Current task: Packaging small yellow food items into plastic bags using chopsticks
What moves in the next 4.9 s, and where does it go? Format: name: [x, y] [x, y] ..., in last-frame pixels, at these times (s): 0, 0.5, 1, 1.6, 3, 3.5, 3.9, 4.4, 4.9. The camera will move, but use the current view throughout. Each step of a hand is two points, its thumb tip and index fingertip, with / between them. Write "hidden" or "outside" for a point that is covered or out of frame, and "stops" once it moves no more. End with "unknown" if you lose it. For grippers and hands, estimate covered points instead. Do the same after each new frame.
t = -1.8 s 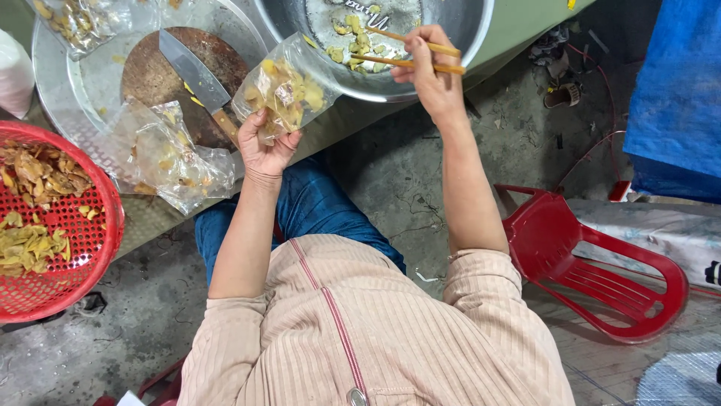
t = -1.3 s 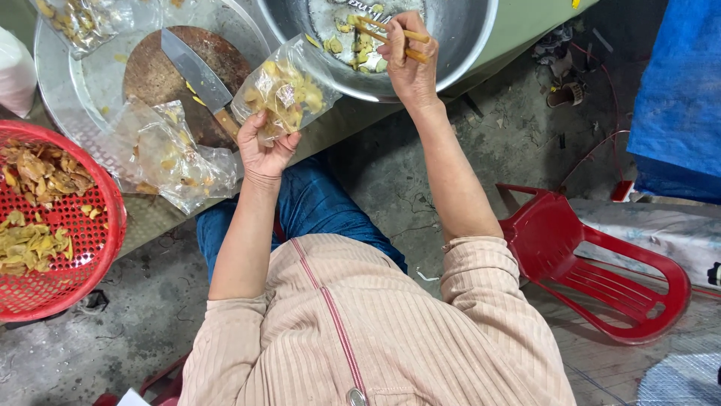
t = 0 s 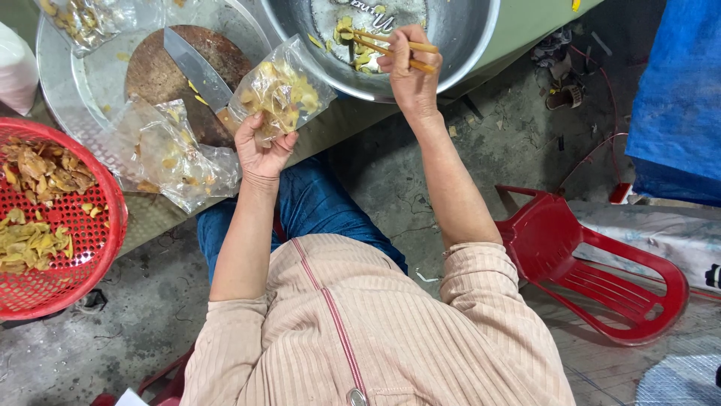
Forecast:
pair of wooden chopsticks: [394, 50] [438, 70] [406, 96] [413, 125] [411, 22] [393, 29] [390, 39] [388, 42] [417, 58]
clump of yellow food slices: [347, 36] [352, 43] [298, 95] hidden hidden hidden hidden hidden hidden
left hand: [262, 118]/[272, 101] [262, 112]/[270, 100] [268, 114]/[277, 96] [278, 113]/[285, 99] [271, 110]/[279, 97] stops
right hand: [397, 32]/[389, 40] [459, 55]/[442, 62] [426, 75]/[411, 89] [411, 113]/[397, 122] [407, 15]/[404, 21] [388, 16]/[383, 22] [385, 22]/[380, 33] [382, 28]/[381, 39] [417, 43]/[408, 49]

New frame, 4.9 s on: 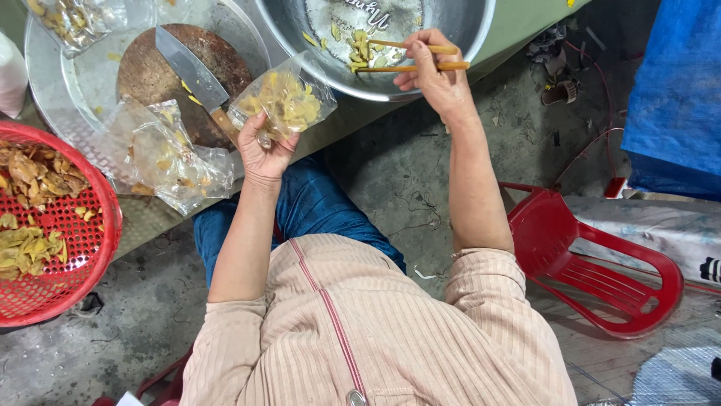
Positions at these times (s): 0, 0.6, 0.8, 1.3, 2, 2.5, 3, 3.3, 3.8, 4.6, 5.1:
pair of wooden chopsticks: [415, 58] [406, 60] [414, 60] [439, 77] [419, 66] [396, 50] [417, 55] [443, 73] [446, 88] [411, 61] [441, 71]
clump of yellow food slices: [359, 48] [359, 42] [356, 44] [345, 45] hidden hidden hidden hidden hidden hidden hidden
right hand: [414, 43]/[405, 49] [411, 45]/[401, 52] [423, 46]/[413, 55] [465, 64]/[448, 72] [421, 52]/[410, 59] [395, 38]/[392, 49] [425, 40]/[415, 48] [466, 61]/[450, 66] [459, 71]/[442, 79] [413, 45]/[407, 54] [459, 57]/[446, 65]

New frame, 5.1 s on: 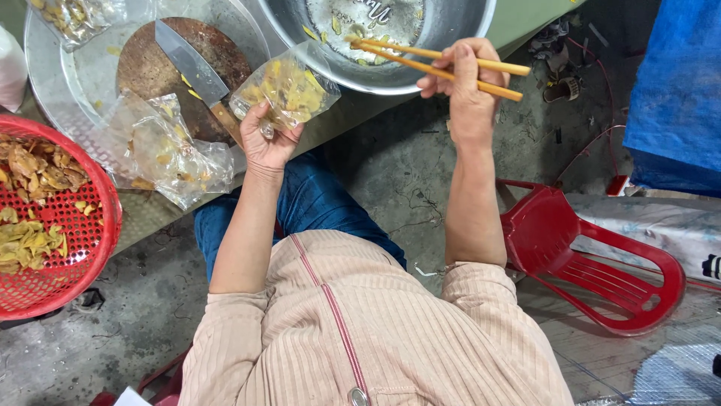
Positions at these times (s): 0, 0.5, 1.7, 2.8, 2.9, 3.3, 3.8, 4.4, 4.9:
clear plastic bag of yellow food: [285, 89] [287, 93] [282, 96] [282, 95] [280, 95] [276, 94] [269, 88] [252, 97] [260, 100]
pair of wooden chopsticks: [442, 63] [443, 78] [397, 42] [392, 98] [416, 87] [378, 41] [401, 49] [374, 109] [373, 127]
long yellow food slice: hidden hidden hidden hidden [318, 86] [320, 78] [311, 74] [288, 82] [286, 92]
left hand: [267, 104]/[277, 90] [270, 108]/[280, 94] [266, 110]/[276, 97] [271, 109]/[281, 93] [265, 108]/[274, 95] [260, 108]/[269, 92] [255, 101]/[268, 87] [241, 111]/[251, 95] [244, 118]/[255, 102]
right hand: [460, 49]/[447, 57] [462, 59]/[443, 70] [398, 30]/[391, 41] [393, 83]/[381, 93] [434, 63]/[414, 78] [381, 29]/[372, 36] [406, 35]/[398, 42] [398, 100]/[381, 103] [404, 124]/[383, 128]

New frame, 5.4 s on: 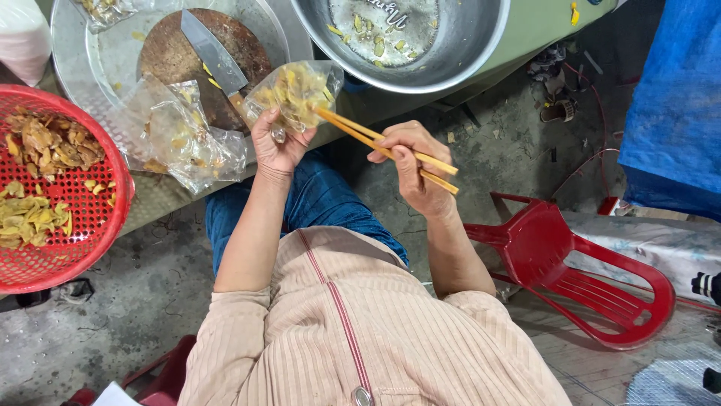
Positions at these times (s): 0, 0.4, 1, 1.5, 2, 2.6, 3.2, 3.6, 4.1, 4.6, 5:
pair of wooden chopsticks: [388, 147] [424, 62] [396, 32] [390, 29] [431, 40] [441, 39] [421, 31] [442, 37] [403, 88] [436, 51] [424, 37]
right hand: [397, 144]/[382, 147] [431, 53]/[418, 58] [397, 18]/[392, 29] [390, 13]/[385, 21] [434, 25]/[428, 31] [439, 23]/[430, 24] [420, 13]/[412, 26] [450, 21]/[438, 27] [409, 79]/[395, 87] [441, 39]/[431, 44] [426, 23]/[420, 30]

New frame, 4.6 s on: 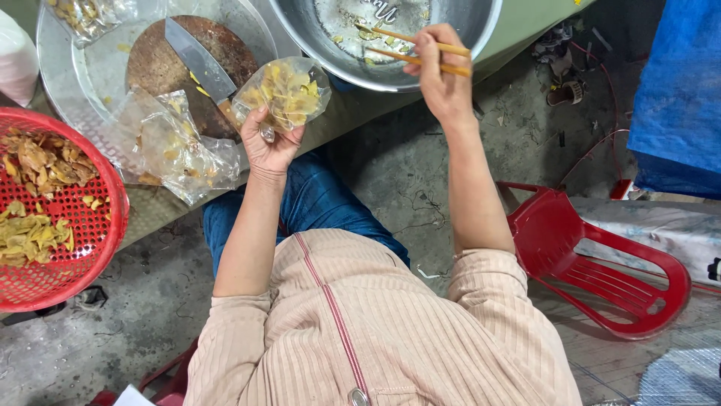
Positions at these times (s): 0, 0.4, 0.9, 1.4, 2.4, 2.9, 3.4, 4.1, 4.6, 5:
pair of wooden chopsticks: [419, 51] [407, 35] [426, 39] [408, 45] [394, 96] [375, 106] [433, 52] [433, 40] [429, 47] [418, 45]
right hand: [424, 38]/[414, 43] [408, 21]/[403, 29] [430, 25]/[419, 35] [410, 32]/[407, 44] [408, 79]/[395, 92] [375, 96]/[364, 103] [443, 35]/[429, 42] [433, 24]/[428, 31] [430, 32]/[424, 41] [421, 29]/[415, 39]

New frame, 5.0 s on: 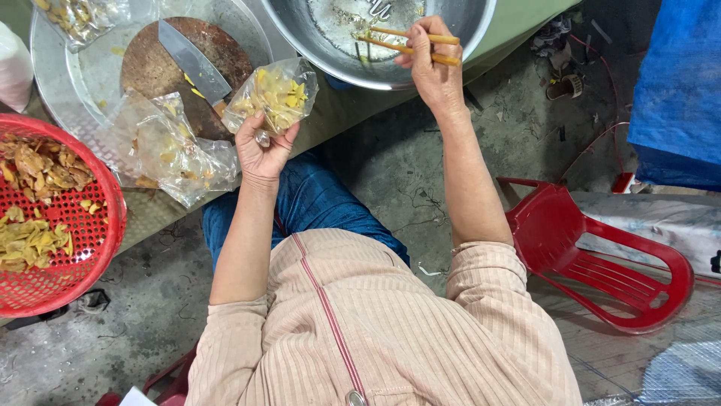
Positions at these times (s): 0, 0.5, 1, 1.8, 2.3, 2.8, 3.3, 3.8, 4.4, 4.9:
clear plastic bag of yellow food: [272, 97] [272, 97] [273, 97] [272, 96] [274, 97] [275, 98] [274, 98] [275, 98] [266, 97] [252, 113]
pair of wooden chopsticks: [412, 43] [396, 47] [402, 51] [395, 106] [424, 61] [437, 44] [435, 41] [430, 47] [404, 90] [354, 107]
left hand: [263, 115]/[266, 97] [263, 114]/[266, 98] [264, 113]/[269, 97] [267, 114]/[271, 95] [266, 114]/[270, 97] [266, 113]/[269, 96] [265, 113]/[268, 95] [266, 113]/[269, 96] [259, 116]/[265, 96] [260, 145]/[256, 133]
right hand: [415, 27]/[409, 37] [396, 35]/[393, 46] [402, 38]/[398, 50] [402, 97]/[387, 108] [419, 42]/[411, 55] [437, 30]/[430, 37] [438, 27]/[430, 35] [431, 33]/[424, 45] [422, 79]/[408, 88] [356, 89]/[348, 104]

